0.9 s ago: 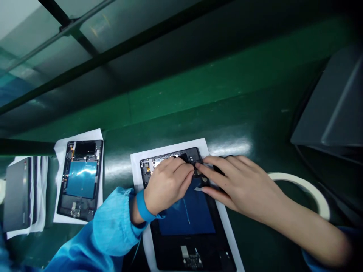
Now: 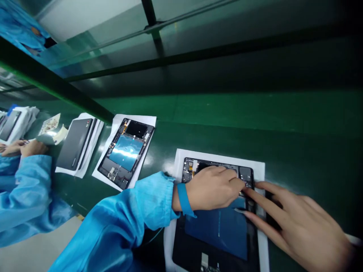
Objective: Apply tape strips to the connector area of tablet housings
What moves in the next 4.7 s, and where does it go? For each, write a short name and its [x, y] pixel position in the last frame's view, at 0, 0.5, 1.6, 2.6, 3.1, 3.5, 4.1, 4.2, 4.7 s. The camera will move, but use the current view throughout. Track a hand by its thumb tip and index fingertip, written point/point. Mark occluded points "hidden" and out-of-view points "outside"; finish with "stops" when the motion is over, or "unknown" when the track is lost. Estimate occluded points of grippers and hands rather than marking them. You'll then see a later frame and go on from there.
small white tape strip: [239, 211] [238, 205] [255, 185] [253, 184] [251, 182] [250, 182] hidden hidden hidden
left hand: [243, 190]/[234, 189] [239, 191]/[234, 190] [245, 187]/[242, 189] [245, 186]/[241, 189] [245, 186]/[241, 190] stops
right hand: [250, 210]/[246, 191] [249, 203]/[249, 187] [262, 191]/[266, 191] [262, 190]/[263, 189] [265, 190]/[255, 181] [264, 191]/[254, 184] stops

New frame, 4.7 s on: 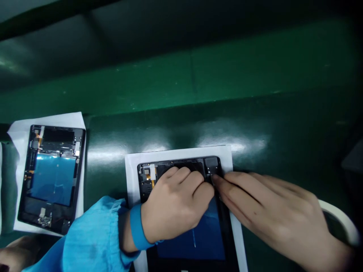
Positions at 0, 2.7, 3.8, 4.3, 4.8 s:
right hand: [230, 187]/[218, 183] outside unknown

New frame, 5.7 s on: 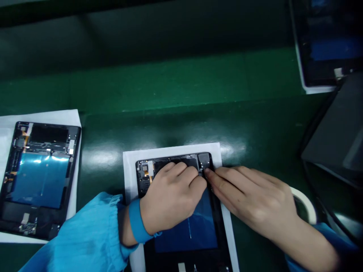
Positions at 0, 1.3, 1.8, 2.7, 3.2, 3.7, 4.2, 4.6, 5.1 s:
black tablet housing with white paper sheet: [183, 224] [183, 224] [183, 224] [185, 246] [38, 196] [51, 178] [34, 211] [39, 193] [39, 193]
black tablet housing with white paper sheet: [332, 39] [332, 39] [332, 39] [332, 39] [332, 39] [332, 39] [332, 39] [235, 51] [226, 43]
long white tape strip: hidden hidden [242, 233] [202, 218] [200, 227] [189, 237] [197, 252] [195, 231] [196, 233]
left hand: [200, 183]/[196, 189] [186, 221]/[187, 201] [136, 210]/[139, 189] outside/[148, 263] outside [49, 122]/[50, 119] [15, 153]/[11, 134] [243, 100]/[236, 98] [216, 92]/[212, 92]

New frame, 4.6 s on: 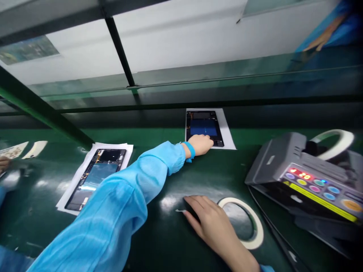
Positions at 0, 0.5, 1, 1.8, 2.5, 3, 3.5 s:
black tablet housing with white paper sheet: [204, 128] [198, 126] [189, 139] [169, 226] [168, 220] stops
long white tape strip: [180, 211] [182, 213] [195, 213] [187, 193] [161, 180] [156, 179] [155, 179]
left hand: [210, 147]/[209, 146] [199, 143]/[198, 143] [186, 157]/[185, 159] [180, 222]/[172, 217] [156, 205]/[157, 185] [156, 203]/[158, 186] [156, 205]/[158, 188]
right hand: [188, 209]/[185, 200] [185, 213]/[185, 202] [202, 212]/[196, 199] [194, 197]/[191, 189] [168, 185]/[165, 176] [163, 183]/[161, 175] [162, 184]/[161, 179]

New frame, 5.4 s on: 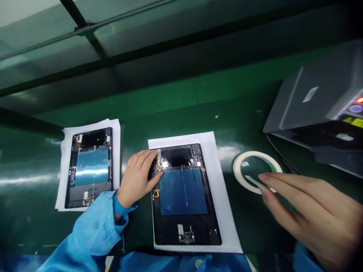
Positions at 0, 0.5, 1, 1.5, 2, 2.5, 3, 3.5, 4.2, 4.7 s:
long white tape strip: [253, 181] [217, 174] [326, 174] outside outside outside hidden hidden hidden hidden
small white tape strip: hidden hidden [346, 126] [346, 126] [346, 126] [334, 131] [246, 163] [205, 173] [197, 175] [195, 175]
left hand: [160, 170]/[157, 153] [160, 171]/[158, 153] [160, 164]/[160, 149] [161, 165]/[160, 149] [159, 165]/[160, 150] [159, 165]/[160, 151] [181, 178]/[181, 167] [199, 164]/[195, 163] [196, 162]/[194, 165] [196, 162]/[193, 164]
right hand: [260, 186]/[260, 182] [225, 175]/[223, 168] unknown

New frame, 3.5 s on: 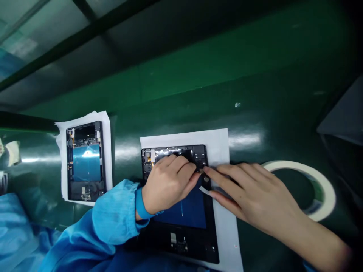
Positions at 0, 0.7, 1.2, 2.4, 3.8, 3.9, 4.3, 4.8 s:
small white tape strip: [204, 190] [194, 190] [192, 189] [195, 186] [197, 185] [197, 185] [197, 186] [195, 188]
right hand: [212, 188]/[207, 170] [203, 187]/[202, 164] [203, 187]/[201, 166] [206, 186]/[204, 169] [207, 185]/[204, 169] [207, 186]/[204, 169] [207, 187]/[203, 169] [204, 188]/[202, 168]

